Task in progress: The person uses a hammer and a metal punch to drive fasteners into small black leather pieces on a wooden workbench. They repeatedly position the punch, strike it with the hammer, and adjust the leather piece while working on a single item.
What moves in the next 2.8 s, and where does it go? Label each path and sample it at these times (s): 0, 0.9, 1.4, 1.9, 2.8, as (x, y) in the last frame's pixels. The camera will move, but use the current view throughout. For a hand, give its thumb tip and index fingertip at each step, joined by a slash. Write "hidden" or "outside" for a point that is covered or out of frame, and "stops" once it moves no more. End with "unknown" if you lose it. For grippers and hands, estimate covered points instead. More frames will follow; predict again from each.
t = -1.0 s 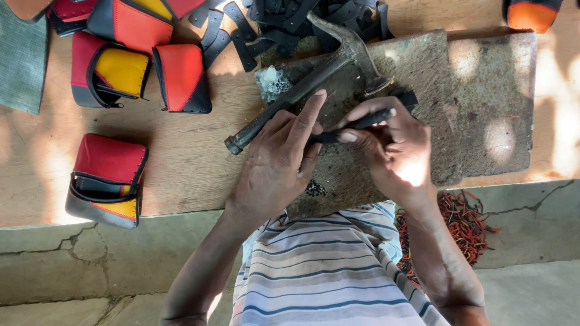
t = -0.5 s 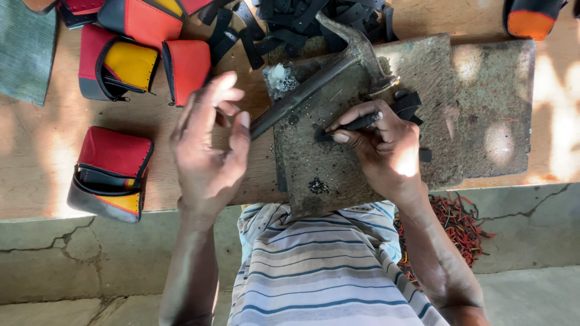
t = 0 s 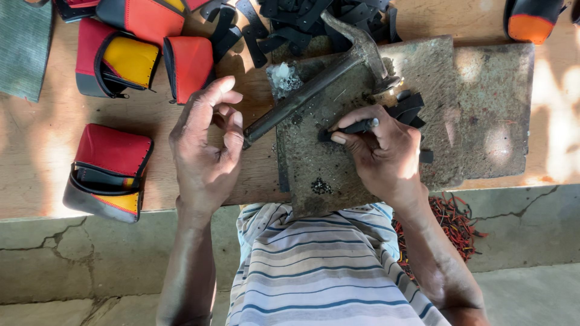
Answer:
metal claw hammer: (328, 74) (331, 80) (269, 23) (285, 87) (295, 119)
dark metal punch: (355, 128) (354, 129) (347, 135) (349, 138) (337, 133)
left hand: (232, 122)/(230, 85) (301, 116)/(290, 88) (260, 112)/(251, 81) (250, 135)/(246, 86) (253, 166)/(269, 112)
right hand: (339, 131)/(346, 123) (338, 134)/(344, 125) (357, 146)/(337, 132) (354, 146)/(336, 138) (342, 141)/(337, 134)

